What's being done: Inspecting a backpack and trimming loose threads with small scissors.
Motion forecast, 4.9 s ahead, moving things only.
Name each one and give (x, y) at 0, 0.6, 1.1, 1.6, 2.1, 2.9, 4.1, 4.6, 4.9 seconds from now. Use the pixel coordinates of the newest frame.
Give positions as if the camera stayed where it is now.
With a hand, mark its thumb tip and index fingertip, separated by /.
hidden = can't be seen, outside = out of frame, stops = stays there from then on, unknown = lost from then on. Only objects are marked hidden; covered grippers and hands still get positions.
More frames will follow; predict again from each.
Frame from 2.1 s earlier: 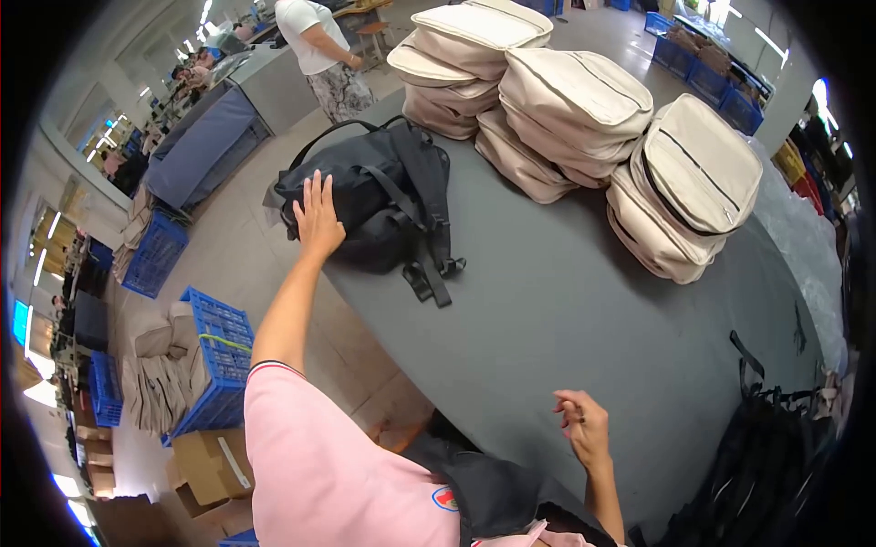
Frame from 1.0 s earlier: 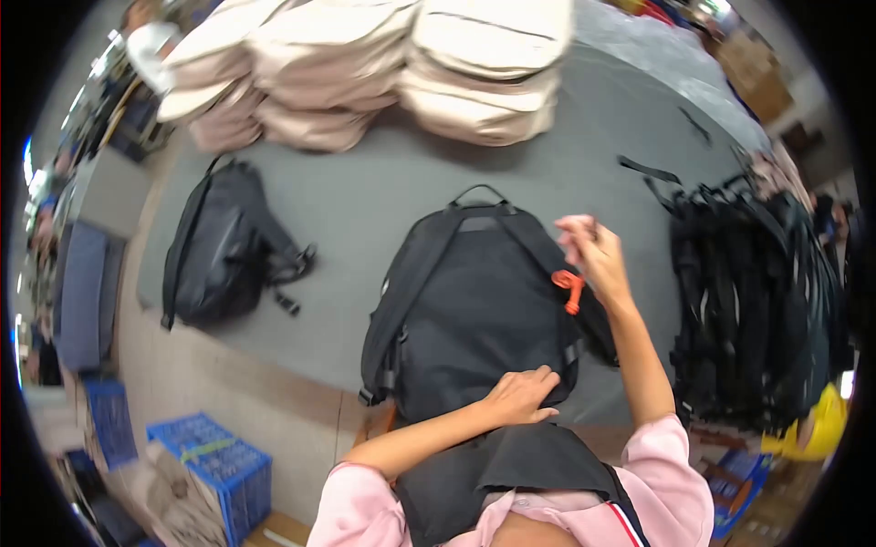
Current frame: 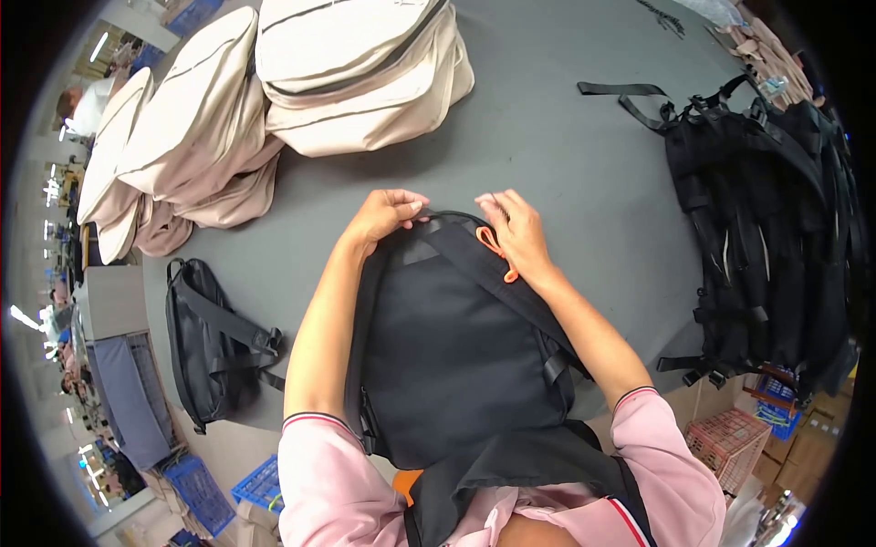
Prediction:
black backpack: (463, 342) (456, 343) (458, 342) (454, 339) (455, 340) (448, 337) stops
small thread snips with orange cord: (495, 213) (450, 215) (446, 217) (461, 205) (439, 196) (427, 214) (424, 201) (430, 201) (435, 205)
left hand: (423, 204)/(428, 205) (421, 211)/(427, 199) (422, 212)/(428, 199) (415, 219)/(419, 197) (404, 190)/(408, 200) (405, 194)/(413, 203) (407, 193)/(419, 201) (406, 192)/(417, 197) (407, 191)/(418, 194)
right hand: (482, 204)/(482, 201) (454, 223)/(455, 211) (452, 225)/(450, 212) (453, 214)/(453, 198) (430, 216)/(428, 215) (439, 220)/(431, 210) (425, 216)/(430, 211) (435, 208)/(431, 194) (443, 209)/(435, 197)

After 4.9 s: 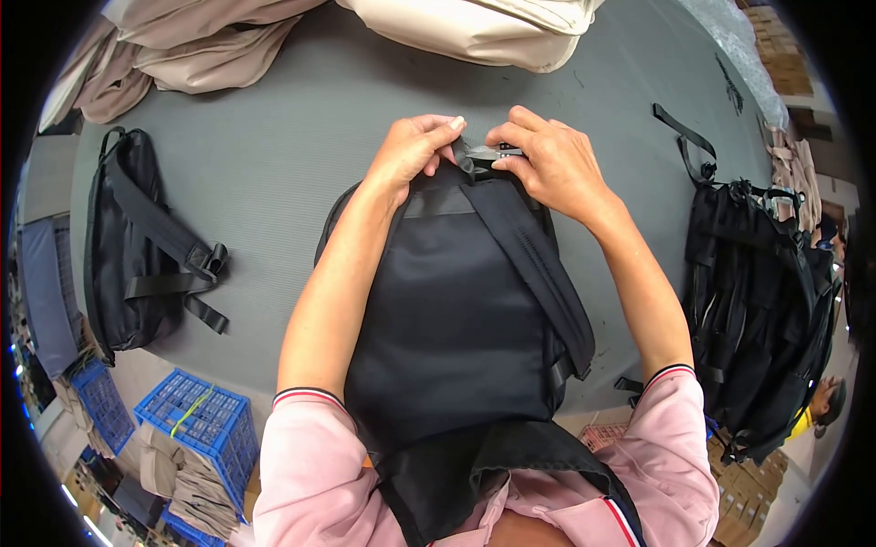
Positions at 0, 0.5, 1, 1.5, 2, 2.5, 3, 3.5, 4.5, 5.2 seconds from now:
small thread snips with orange cord: (495, 153) (497, 154) (496, 165) (491, 157) (490, 161) (506, 150) (433, 126) (448, 123) (450, 149) (448, 146)
left hand: (464, 122)/(465, 129) (463, 122)/(464, 129) (464, 122)/(464, 130) (464, 121)/(463, 129) (463, 121)/(462, 130) (412, 92)/(435, 100) (415, 161)/(391, 150) (417, 166)/(420, 155) (415, 167)/(419, 142) (416, 170)/(412, 132)
right hand: (504, 162)/(500, 145) (506, 161)/(498, 144) (507, 162)/(501, 148) (500, 164)/(492, 147) (496, 174)/(495, 156) (498, 161)/(502, 140) (448, 135)/(439, 120) (443, 140)/(444, 117) (466, 151)/(457, 139) (459, 149)/(451, 136)

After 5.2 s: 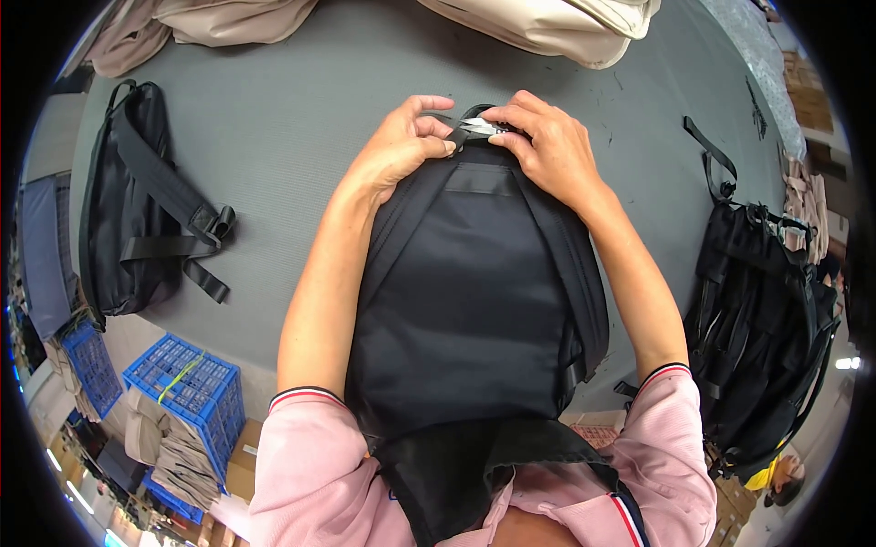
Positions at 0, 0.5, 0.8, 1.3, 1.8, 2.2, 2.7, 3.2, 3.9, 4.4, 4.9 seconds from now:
black backpack: (468, 284) (468, 285) (468, 285) (471, 285) (473, 286) (463, 288) (469, 280) (472, 273) (469, 288) (514, 305) (483, 294)
small thread snips with orange cord: (489, 129) (487, 128) (485, 126) (499, 128) (530, 122) (600, 282) (615, 169) (609, 190) (577, 329) (684, 333) (589, 310)
left hand: (452, 148)/(449, 109) (449, 151)/(449, 108) (448, 153)/(449, 108) (452, 146)/(449, 109) (440, 132)/(437, 101) (365, 276)/(345, 247) (374, 106)/(375, 104) (379, 113)/(377, 112) (395, 334)/(368, 330) (302, 414)/(312, 376) (393, 196)/(389, 192)
right hand: (499, 132)/(493, 119) (497, 133)/(490, 120) (495, 134)/(488, 119) (509, 133)/(502, 116) (528, 129)/(523, 111) (569, 299)/(586, 286) (588, 168)/(586, 175) (583, 191)/(582, 189) (551, 338)/(558, 317) (661, 347)/(648, 292) (575, 293)/(586, 283)

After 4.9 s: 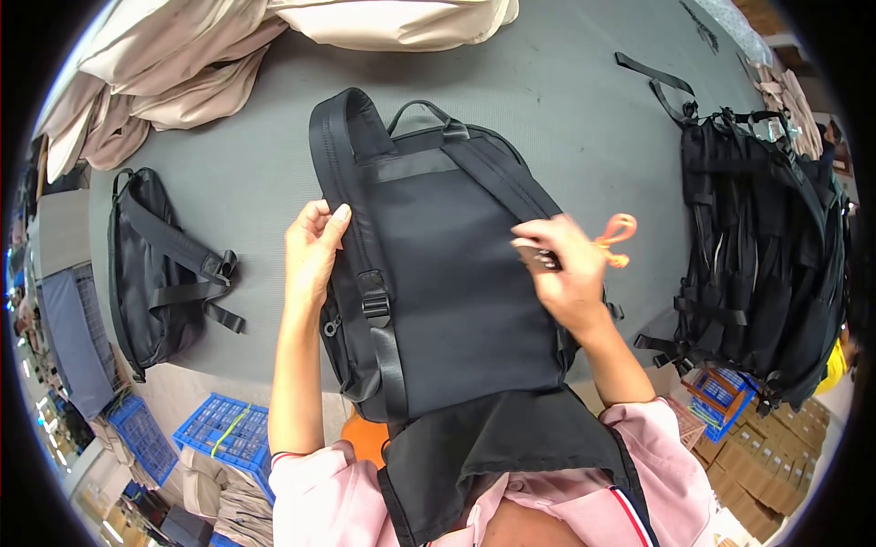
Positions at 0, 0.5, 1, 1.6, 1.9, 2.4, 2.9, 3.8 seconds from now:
black backpack: (449, 271) (443, 307) (476, 357) (485, 357) (486, 346) stops
small thread snips with orange cord: (539, 254) (452, 279) (524, 363) (509, 381) (508, 383) (496, 384) (496, 389) (512, 378)
left hand: (347, 207)/(346, 205) (435, 356)/(409, 322) (472, 411)/(461, 380) (472, 412)/(463, 381) (473, 407)/(464, 379) (466, 410)/(463, 383) (462, 419)/(462, 387) (465, 425)/(466, 384)
right hand: (522, 243)/(524, 228) (424, 294)/(423, 249) (483, 378)/(482, 358) (505, 385)/(510, 373) (511, 384)/(517, 375) (511, 383)/(507, 380) (513, 382)/(503, 382) (513, 380)/(514, 371)

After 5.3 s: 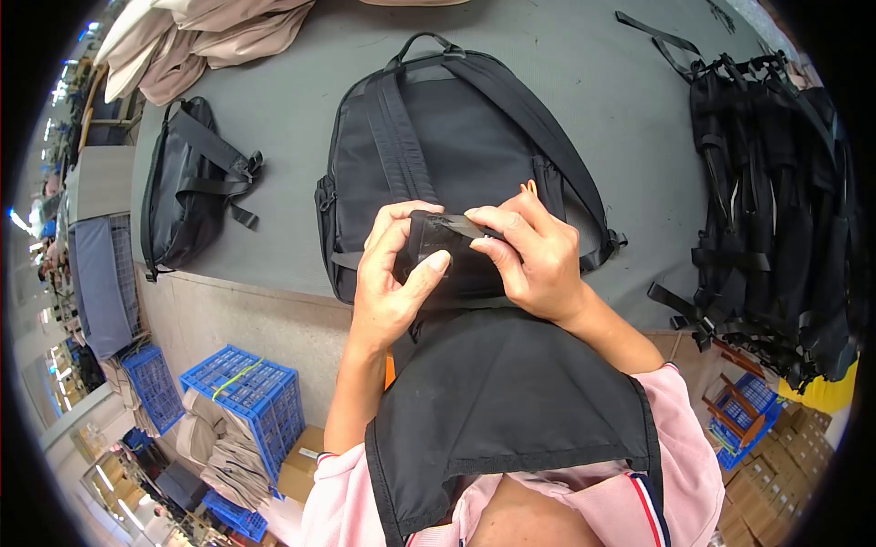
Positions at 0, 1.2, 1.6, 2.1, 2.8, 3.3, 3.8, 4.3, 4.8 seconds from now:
black backpack: (449, 174) (439, 181) (421, 187) (432, 185) (431, 178) (432, 179) (431, 181) (434, 186) (426, 198)
small thread snips with orange cord: (474, 228) (483, 207) (448, 207) (415, 178) (473, 205) (450, 218) (449, 214) (458, 223) (433, 192)
left hand: (446, 257)/(443, 228) (438, 254)/(423, 209) (420, 260)/(406, 241) (456, 262)/(436, 249) (408, 239)/(417, 224) (410, 252)/(418, 227) (408, 248)/(419, 224) (425, 132)/(448, 152) (420, 328)/(410, 314)
right hand: (477, 239)/(479, 213) (471, 212)/(470, 198) (418, 217)/(437, 196) (421, 190)/(413, 176) (462, 204)/(464, 193) (464, 225)/(452, 207) (451, 227)/(445, 210) (436, 228)/(422, 211) (430, 202)/(424, 188)

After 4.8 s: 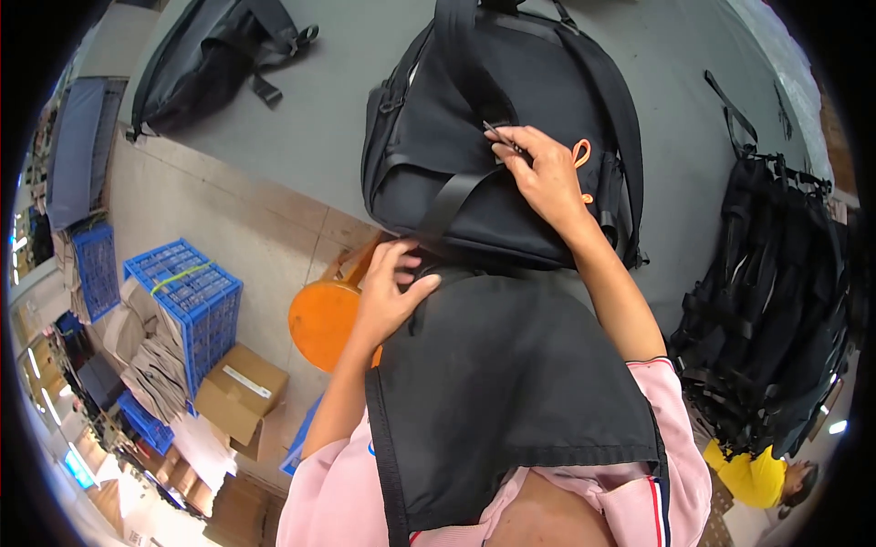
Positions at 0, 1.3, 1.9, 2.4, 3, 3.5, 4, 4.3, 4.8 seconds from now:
black backpack: (495, 144) (506, 150) (504, 147) (508, 145) (518, 136) (517, 134) (513, 135) (506, 139) (512, 143)
small thread snips with orange cord: (505, 141) (489, 232) (498, 237) (488, 236) (517, 197) (523, 193) (530, 229) (506, 263) (550, 248)
left hand: (432, 273)/(423, 255) (467, 262)/(466, 245) (465, 267)/(453, 267) (467, 269)/(442, 274) (486, 235)/(468, 192) (479, 197)/(480, 187) (400, 105)/(395, 82) (388, 186)/(388, 148) (400, 159)/(415, 162)
right hand: (499, 149)/(496, 133) (490, 237)/(496, 215) (499, 243)/(501, 217) (493, 247)/(493, 224) (486, 206)/(497, 221) (513, 202)/(530, 176) (524, 241)/(532, 209) (514, 261)/(507, 231) (551, 248)/(546, 221)

